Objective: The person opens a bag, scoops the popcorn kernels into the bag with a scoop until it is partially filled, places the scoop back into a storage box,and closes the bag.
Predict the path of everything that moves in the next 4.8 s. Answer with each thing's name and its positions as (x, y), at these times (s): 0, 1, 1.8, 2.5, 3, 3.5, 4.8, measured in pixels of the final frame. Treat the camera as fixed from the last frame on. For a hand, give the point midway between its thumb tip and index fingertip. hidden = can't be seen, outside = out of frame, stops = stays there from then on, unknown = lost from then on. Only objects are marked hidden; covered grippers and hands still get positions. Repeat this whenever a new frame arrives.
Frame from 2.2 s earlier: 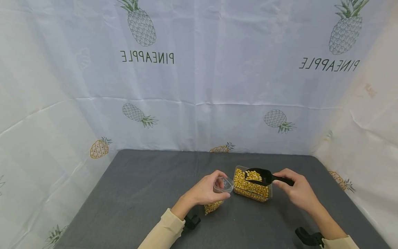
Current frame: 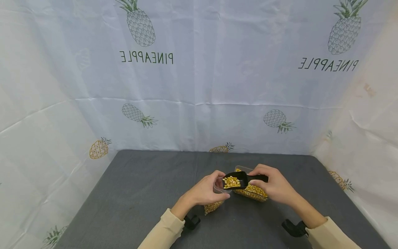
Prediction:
black plastic scoop: (241, 180) (235, 181) (234, 180) (253, 178) (266, 181) (272, 185) (261, 186)
right hand: (249, 182) (242, 184) (242, 183) (263, 180) (275, 183) (281, 188) (267, 191)

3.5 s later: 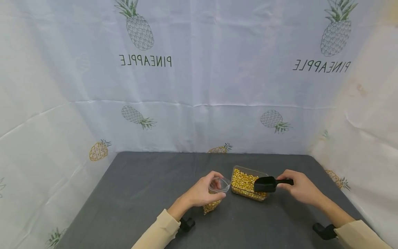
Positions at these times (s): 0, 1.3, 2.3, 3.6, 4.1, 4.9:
black plastic scoop: (270, 184) (259, 185) (253, 183) (259, 183) (260, 182) (257, 175)
right hand: (278, 186) (265, 190) (259, 188) (266, 187) (268, 186) (265, 178)

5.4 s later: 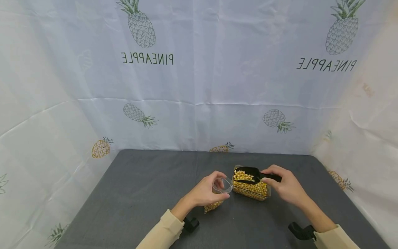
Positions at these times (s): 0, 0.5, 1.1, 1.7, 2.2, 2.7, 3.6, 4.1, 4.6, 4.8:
black plastic scoop: (254, 176) (249, 179) (243, 182) (240, 183) (238, 182) (237, 183) (252, 182) (259, 183) (260, 186) (259, 186)
left hand: (228, 189) (228, 189) (228, 189) (228, 189) (228, 188) (229, 189) (226, 184) (221, 180) stops
right hand: (262, 178) (257, 181) (250, 182) (246, 183) (244, 184) (242, 185) (258, 183) (266, 185) (267, 190) (266, 191)

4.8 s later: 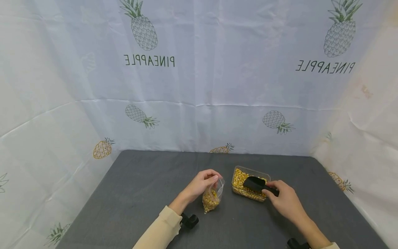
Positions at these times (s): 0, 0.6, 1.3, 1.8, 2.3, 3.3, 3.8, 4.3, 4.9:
black plastic scoop: (258, 185) (257, 185) (268, 186) stops
clear zip bag of popcorn kernels: (213, 195) (212, 194) (214, 189) (218, 189) (220, 189) (223, 195) stops
left hand: (220, 180) (219, 179) (215, 175) (216, 175) (216, 176) (213, 183) (212, 185) (213, 185) (217, 186)
right hand: (266, 191) (262, 190) (236, 196) (230, 192) (236, 185) stops

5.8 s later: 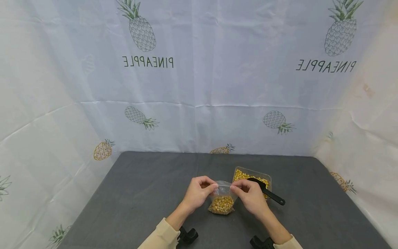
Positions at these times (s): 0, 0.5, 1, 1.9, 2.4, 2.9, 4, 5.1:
left hand: (218, 189) (220, 190) (225, 190) (229, 189) (229, 191) (225, 190) (214, 188) unknown

